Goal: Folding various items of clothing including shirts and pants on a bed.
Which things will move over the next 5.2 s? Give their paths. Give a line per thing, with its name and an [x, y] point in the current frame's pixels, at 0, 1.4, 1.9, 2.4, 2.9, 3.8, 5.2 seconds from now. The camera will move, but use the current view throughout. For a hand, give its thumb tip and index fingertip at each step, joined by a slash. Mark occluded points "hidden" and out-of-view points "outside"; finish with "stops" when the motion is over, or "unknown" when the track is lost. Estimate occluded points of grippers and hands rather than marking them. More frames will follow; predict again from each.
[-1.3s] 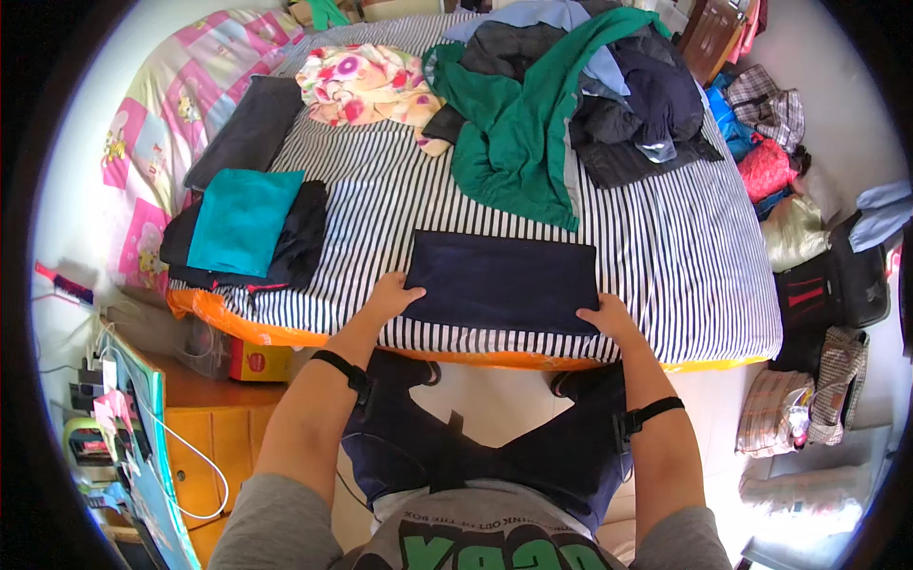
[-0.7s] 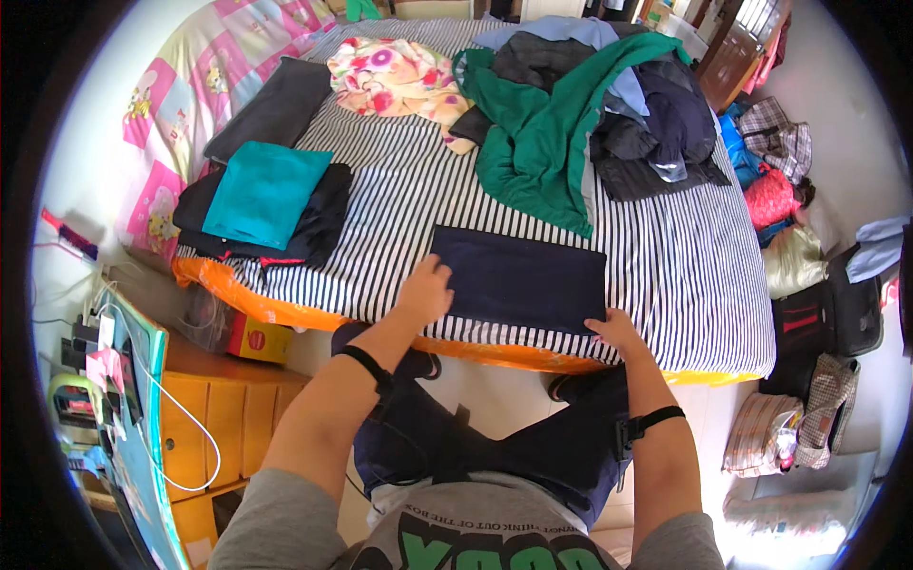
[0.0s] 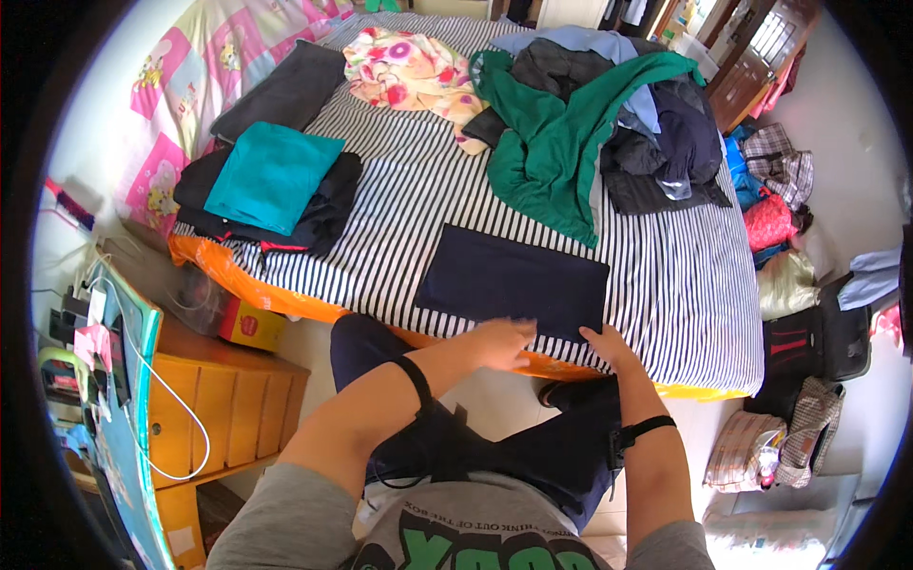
navy folded garment: [515, 282] [517, 286] [517, 288] [512, 283] [516, 278] [521, 282] [473, 271]
left hand: [527, 357]/[522, 352] [476, 283]/[469, 252] [483, 262]/[462, 233] [549, 330]/[554, 294] [517, 337]/[535, 307] [446, 317]/[441, 261] [445, 324]/[428, 286]
right hand: [583, 329]/[596, 334] [585, 334]/[591, 336] [584, 335]/[590, 338] [583, 336]/[588, 337] [581, 333]/[589, 336] [591, 322]/[594, 324] [482, 326]/[485, 290]

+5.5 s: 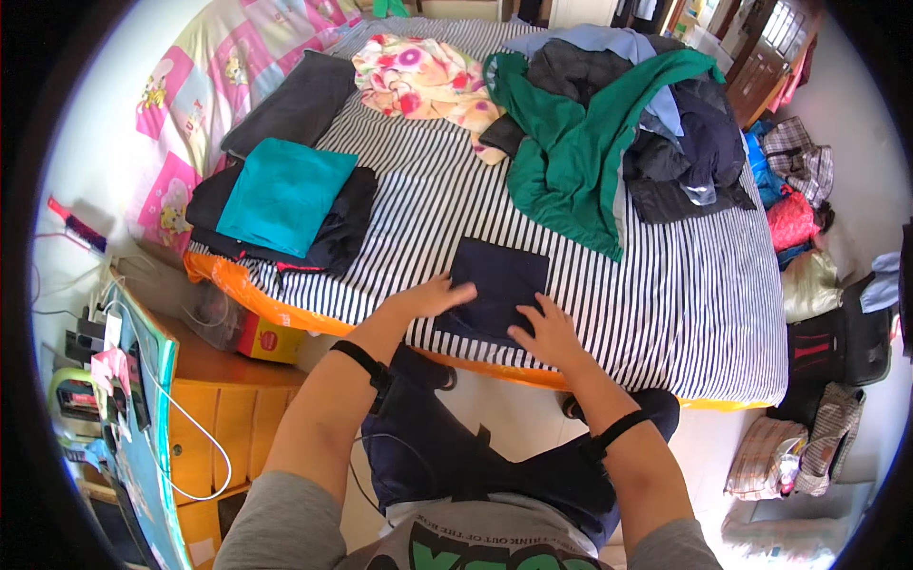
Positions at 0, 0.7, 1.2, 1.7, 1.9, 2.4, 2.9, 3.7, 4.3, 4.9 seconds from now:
left hand: [476, 306]/[451, 280] [458, 281]/[436, 286] [459, 298]/[437, 281] [458, 325]/[443, 273] [458, 319]/[441, 271] [462, 289]/[449, 275] [494, 291]/[481, 256] [458, 303]/[440, 285] [506, 313]/[501, 279] [490, 285]/[481, 251]
right hand: [518, 335]/[523, 301] [546, 261]/[548, 260] [527, 311]/[546, 321] [524, 340]/[539, 347] stops

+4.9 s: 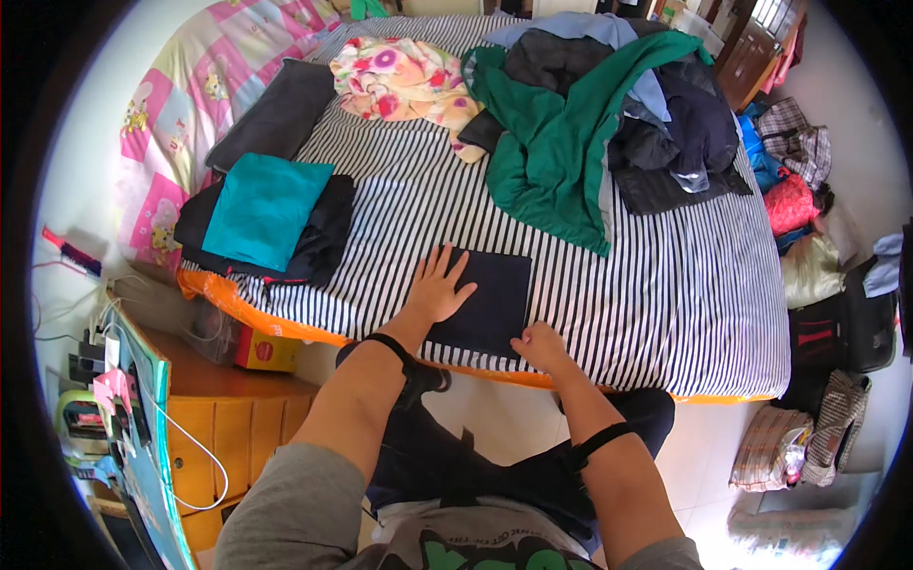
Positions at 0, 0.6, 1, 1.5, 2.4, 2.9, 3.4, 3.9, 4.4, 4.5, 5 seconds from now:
navy folded garment: [481, 299] [479, 299] [484, 297] [446, 234] [368, 261] stops
green pants: [553, 141] [553, 141] [553, 141] [553, 141] [553, 141] [553, 141] [553, 141] [559, 155] [564, 197] [558, 202] [537, 242]
left hand: [475, 286]/[464, 252] [441, 306]/[419, 300] [454, 315]/[444, 306] [410, 230]/[401, 220] [334, 271]/[326, 262] [484, 339]/[495, 286] [484, 344]/[499, 287] [486, 343]/[501, 286] [484, 341]/[499, 284] [481, 340]/[496, 284] [478, 307]/[485, 260]
right hand: [514, 342]/[526, 348] [513, 337]/[526, 344] [513, 337]/[533, 344] [513, 335]/[531, 343] [513, 339]/[529, 348] [511, 339]/[524, 347] [578, 275]/[588, 252] [579, 281]/[586, 264] [539, 338]/[551, 322] [528, 348]/[538, 333] [508, 394]/[500, 372]

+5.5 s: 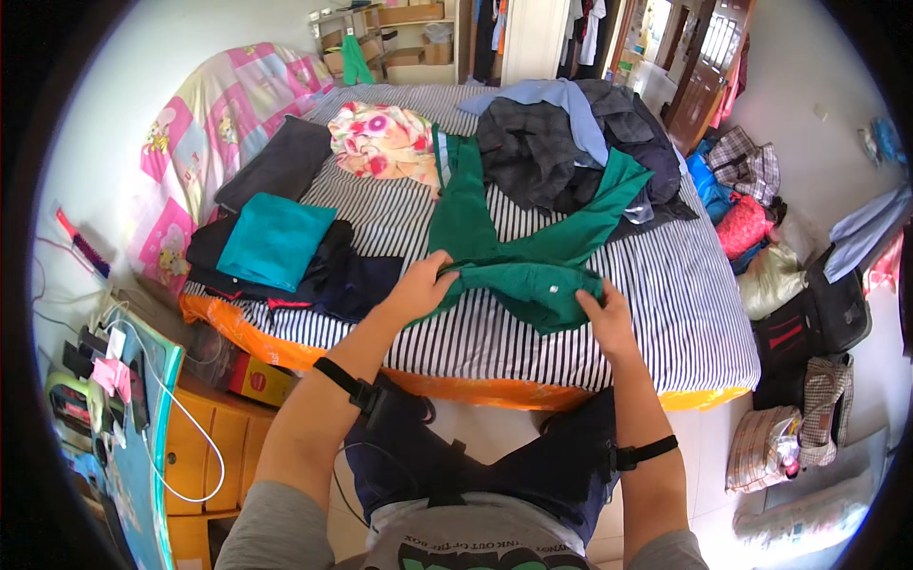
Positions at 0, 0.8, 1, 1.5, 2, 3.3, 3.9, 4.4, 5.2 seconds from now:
green pants: [511, 264] [521, 276] [518, 280] [535, 271] [608, 289] [512, 293] [505, 292] stops
left hand: [453, 278]/[446, 265] [517, 324]/[518, 316] [518, 305]/[508, 278] [536, 287]/[542, 276] [624, 262]/[644, 239] [411, 338]/[411, 297] [389, 319]/[393, 306] [355, 296]/[354, 294] [387, 314]/[384, 317]
right hand: [581, 292]/[582, 287] [543, 295]/[541, 293] [531, 311]/[523, 303] [564, 310]/[558, 310] [599, 286]/[568, 270] [618, 335]/[650, 314] [619, 331]/[623, 313] [652, 291]/[659, 268] [637, 296]/[637, 280]

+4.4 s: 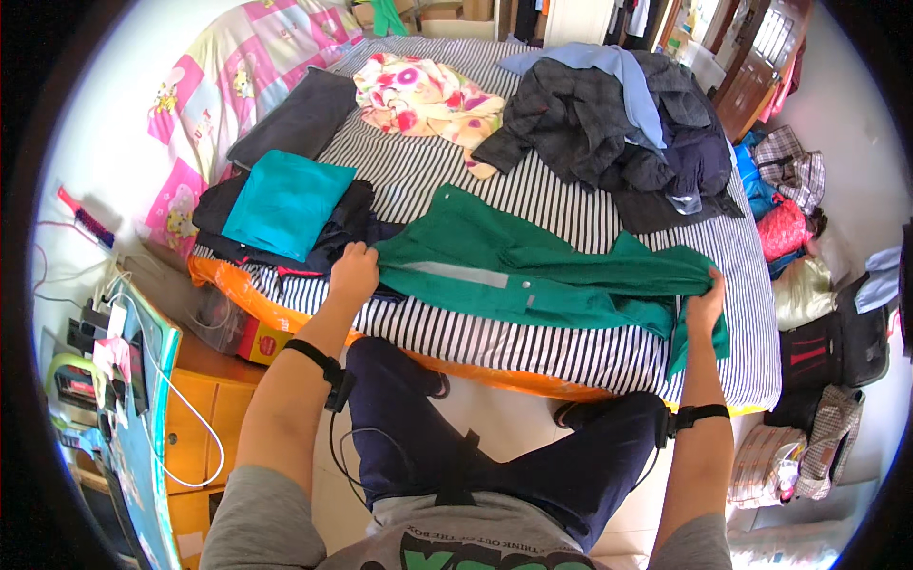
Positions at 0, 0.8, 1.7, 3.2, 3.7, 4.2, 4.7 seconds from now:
green pants: [542, 272] [540, 266] [551, 287] [569, 261] [573, 263] [570, 291] [583, 289]
left hand: [372, 266]/[371, 264] [405, 287]/[402, 289] [425, 266]/[427, 256] [436, 227]/[423, 203] [426, 303]/[440, 287] [412, 318]/[424, 313] [420, 297]/[425, 293]
right hand: [693, 292]/[703, 269] [678, 297]/[680, 279] [702, 328]/[692, 340] [705, 311]/[704, 309] [713, 310]/[710, 307] [721, 362]/[712, 358] [758, 349]/[765, 348]

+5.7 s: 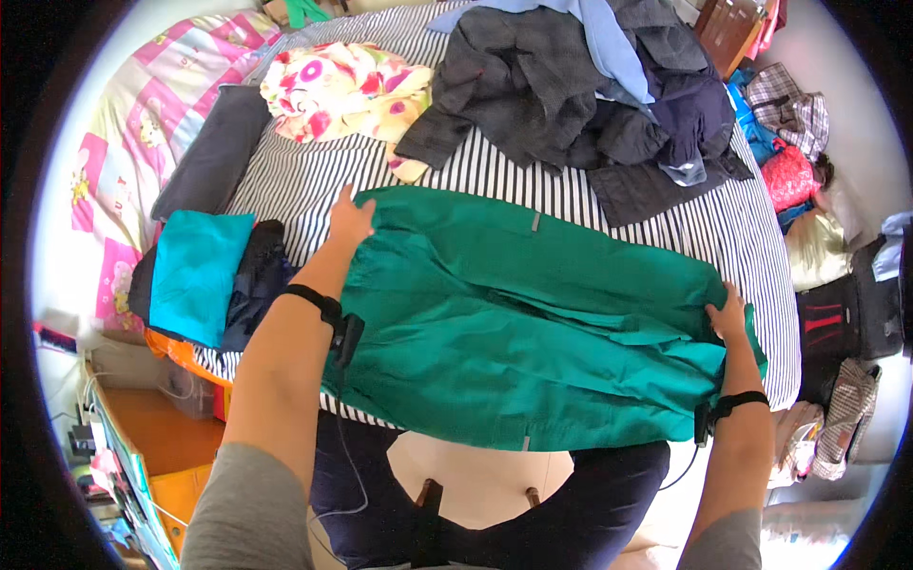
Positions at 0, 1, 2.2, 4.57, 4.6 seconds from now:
green pants: [531, 316] [518, 297] [522, 286] [569, 285] [568, 287]
left hand: [368, 205]/[350, 195] [378, 309]/[375, 288] [351, 377]/[360, 359] [354, 365]/[360, 329] [354, 366]/[361, 332]
right hand: [712, 304]/[726, 279] [714, 328]/[728, 310] [716, 360]/[712, 358] [816, 294]/[813, 281] [811, 300]/[808, 287]

